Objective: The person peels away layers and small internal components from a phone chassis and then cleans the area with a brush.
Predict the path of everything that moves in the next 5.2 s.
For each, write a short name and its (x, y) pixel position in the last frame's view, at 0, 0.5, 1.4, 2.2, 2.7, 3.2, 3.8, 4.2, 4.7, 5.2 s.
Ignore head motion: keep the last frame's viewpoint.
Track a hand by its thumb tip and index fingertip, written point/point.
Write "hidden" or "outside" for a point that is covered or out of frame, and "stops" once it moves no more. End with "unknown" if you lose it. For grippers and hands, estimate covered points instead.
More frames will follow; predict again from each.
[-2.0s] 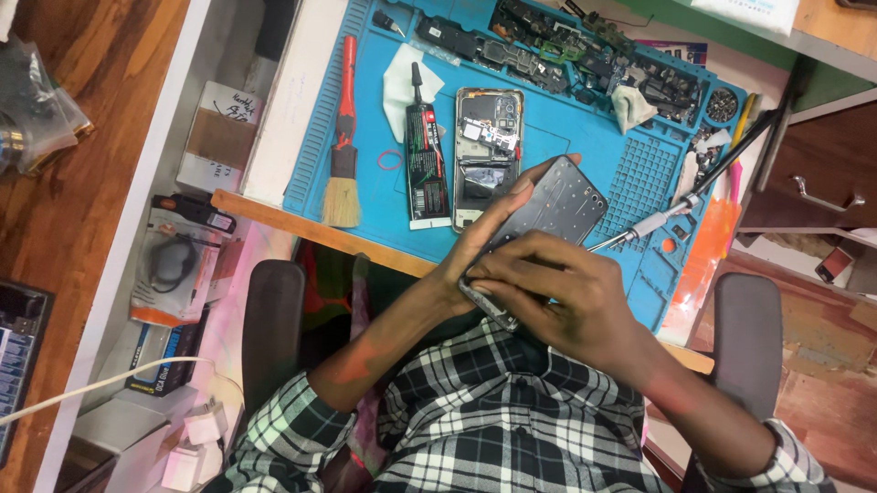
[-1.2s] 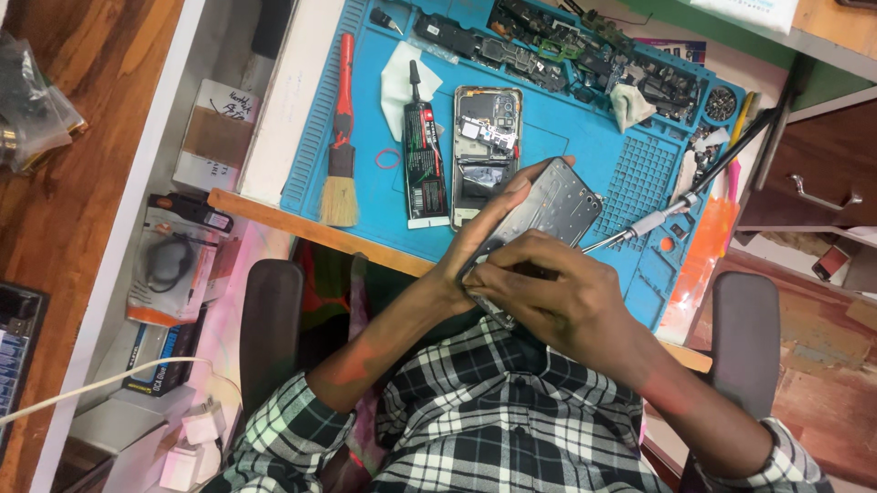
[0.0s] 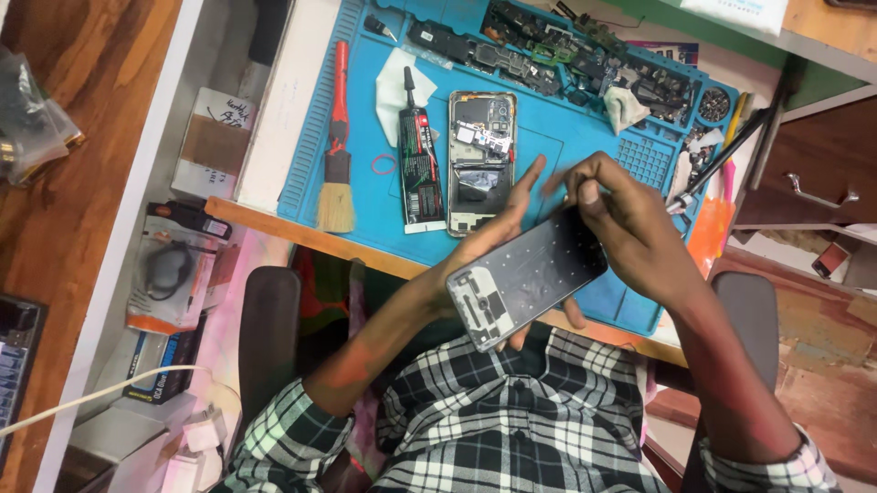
dark grey phone back cover: (532, 274) (577, 218) (555, 224) (555, 245) (552, 246) (549, 245) (553, 234) (552, 234) (552, 236) (550, 246)
small dark scraper blade: hidden (661, 150) (625, 167) hidden hidden hidden hidden hidden hidden hidden
left hand: (519, 208)/(550, 158) (538, 244)/(542, 171) (562, 278)/(523, 143) (580, 291)/(555, 173) (574, 288)/(552, 191) (559, 290)/(548, 196) (550, 283)/(541, 195) (548, 280)/(537, 197) (549, 278)/(537, 195) (550, 289)/(540, 202)
right hand: (575, 186)/(577, 198) (613, 160)/(641, 178) (627, 170)/(615, 150) (544, 206)/(549, 184) (539, 208)/(544, 185) (513, 235)/(517, 214) (503, 253)/(501, 232) (501, 258)/(497, 235) (505, 268)/(495, 243) (512, 274)/(496, 252)

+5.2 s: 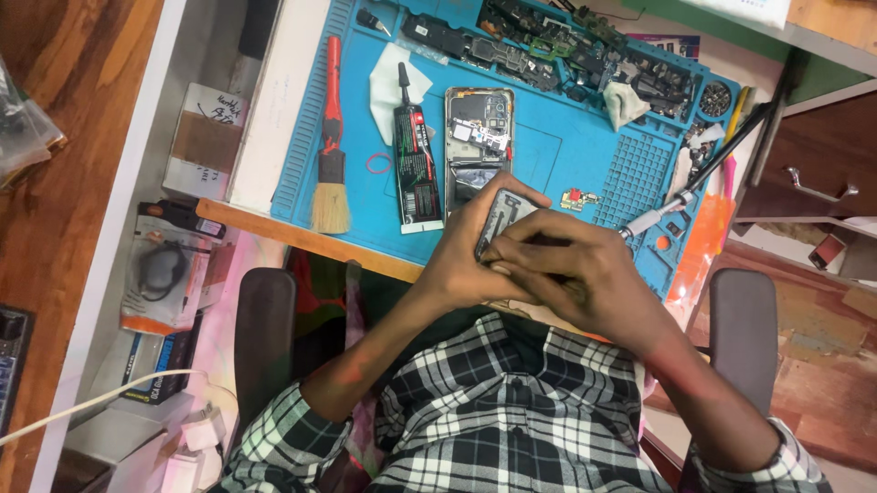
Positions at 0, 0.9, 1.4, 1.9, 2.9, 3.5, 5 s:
dark grey phone back cover: (548, 246) (539, 264) (545, 303) (534, 271) (527, 321) (540, 254) (525, 264)
small dark scraper blade: hidden hidden hidden (568, 190) (698, 144) (578, 181) hidden
left hand: (548, 290)/(538, 202) (544, 305)/(546, 219) (534, 338)/(543, 248) (520, 240)/(564, 185) (502, 252)/(578, 265) (511, 199)/(567, 171) (504, 197)/(562, 178)
right hand: (510, 274)/(493, 253) (514, 272)/(496, 252) (528, 287)/(503, 267) (577, 206)/(583, 180) (706, 161)/(708, 150) (588, 193)/(601, 177) (537, 216)/(539, 193)

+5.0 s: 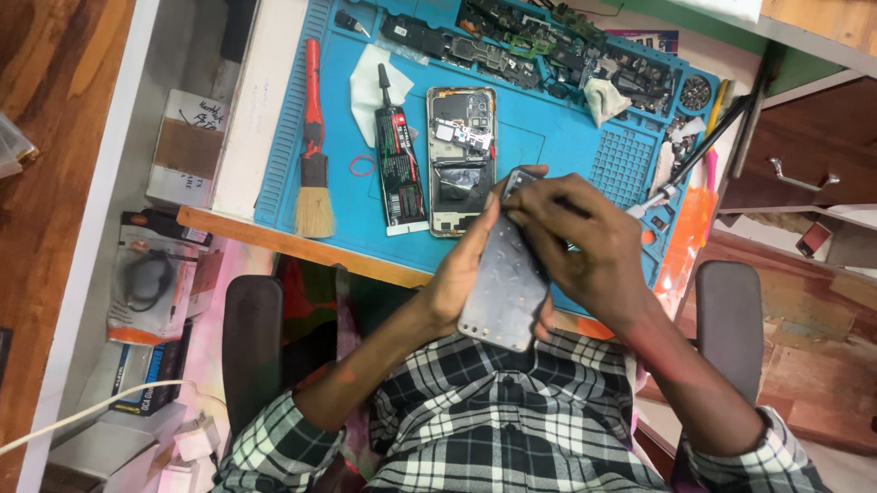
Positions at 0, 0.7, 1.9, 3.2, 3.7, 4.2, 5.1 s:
dark grey phone back cover: (510, 263) (511, 253) (509, 249) (491, 234) stops
left hand: (486, 196)/(544, 176) (481, 189)/(536, 165) (474, 192)/(515, 166) (444, 187)/(491, 169) (446, 181)/(503, 180) (438, 176)/(500, 181) (444, 171)/(509, 176)
right hand: (520, 215)/(520, 191) (511, 216)/(517, 191) (493, 250)/(492, 224) (475, 275)/(466, 249) (475, 277)/(467, 251) (470, 294)/(462, 270) (474, 318)/(457, 294)

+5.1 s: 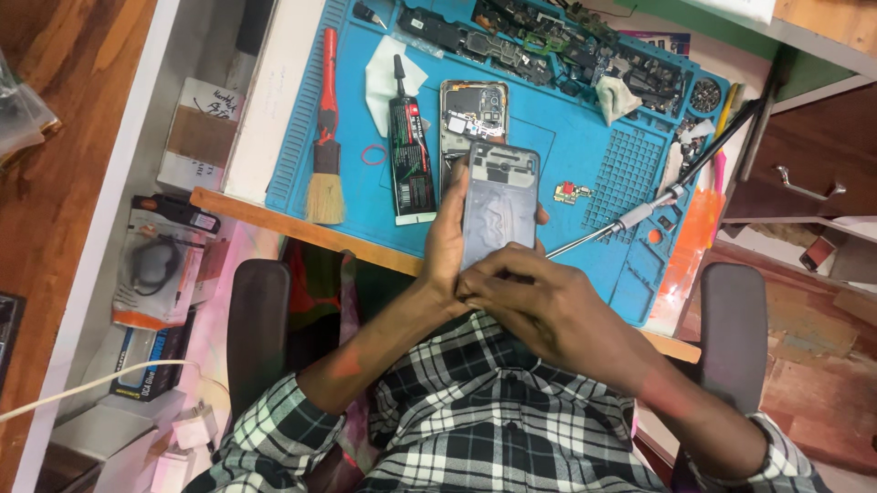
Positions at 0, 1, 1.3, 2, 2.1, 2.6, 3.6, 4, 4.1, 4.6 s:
dark grey phone back cover: (499, 223) (501, 217) (508, 217) (516, 227) (517, 228) (512, 225) (475, 180) (478, 184) (483, 186) (496, 207)
left hand: (456, 166)/(520, 173) (462, 157)/(519, 161) (470, 160)/(518, 148) (491, 168)/(532, 159) (492, 167)/(537, 161) (486, 163)/(534, 164) (416, 124)/(480, 81) (418, 128)/(483, 89) (423, 132)/(488, 90) (446, 151)/(509, 112)
right hand: (481, 311)/(466, 286) (484, 301)/(470, 280) (495, 297)/(476, 279) (512, 298)/(481, 282) (514, 297)/(480, 282) (510, 289)/(479, 276) (498, 344)/(468, 340) (421, 421)/(428, 394) (418, 431)/(422, 391) (577, 210)/(583, 181)

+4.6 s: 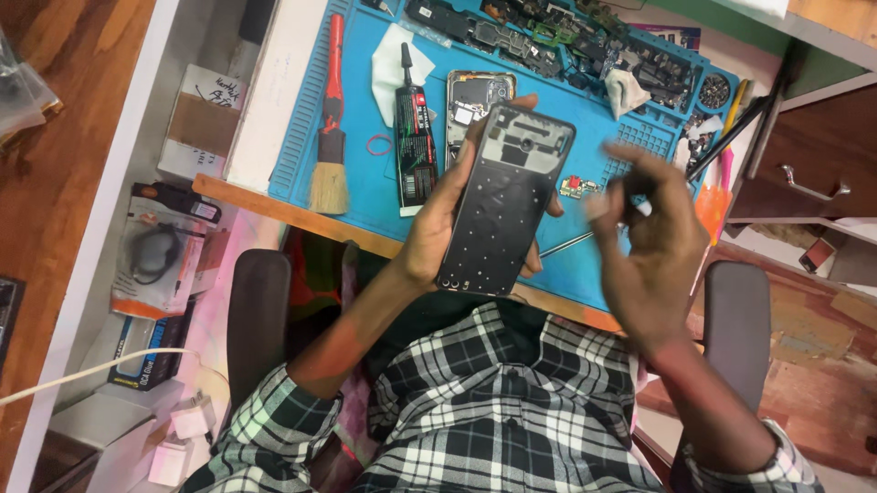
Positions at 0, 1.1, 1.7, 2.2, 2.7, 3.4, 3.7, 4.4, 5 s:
dark grey phone back cover: (504, 201) (556, 244) (555, 244) (551, 253) (554, 254) (543, 254) (541, 254) (539, 260) (516, 228)
small dark scraper blade: hidden (597, 170) (550, 198) (580, 178) (571, 185) (586, 173) (570, 172) hidden hidden
left hand: (456, 143)/(520, 105) (519, 208)/(553, 158) (535, 230)/(554, 176) (529, 226)/(550, 170) (536, 226)/(558, 174) (510, 205)/(559, 167) (506, 199)/(557, 164) (513, 193)/(567, 172) (484, 166)/(544, 145)
right hand: (588, 206)/(595, 176) (602, 183)/(613, 162) (562, 211)/(579, 187) (589, 189)/(600, 173) (573, 199)/(587, 180) (586, 187)/(593, 164) (576, 190)/(584, 164) (558, 202)/(562, 180) (507, 297)/(493, 280)

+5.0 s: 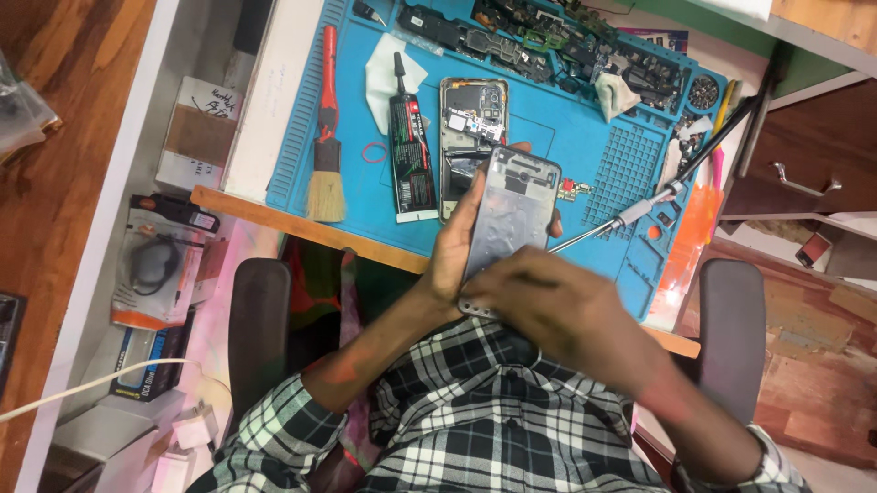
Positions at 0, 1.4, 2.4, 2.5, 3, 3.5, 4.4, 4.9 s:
dark grey phone back cover: (508, 230) (495, 187) (520, 216) (518, 217) (519, 225) (520, 229) (521, 232) (518, 237)
left hand: (475, 169)/(534, 147) (540, 241)/(444, 108) (561, 276)/(475, 115) (558, 274)/(475, 117) (557, 278)/(490, 126) (556, 285)/(497, 127) (554, 290)/(504, 131) (552, 292)/(504, 131)
right hand: (500, 300)/(485, 283) (592, 198)/(629, 190) (508, 181)/(510, 152) (505, 188)/(504, 157) (503, 188)/(505, 159) (502, 192)/(502, 164) (508, 188)/(510, 162) (501, 200)/(500, 174)

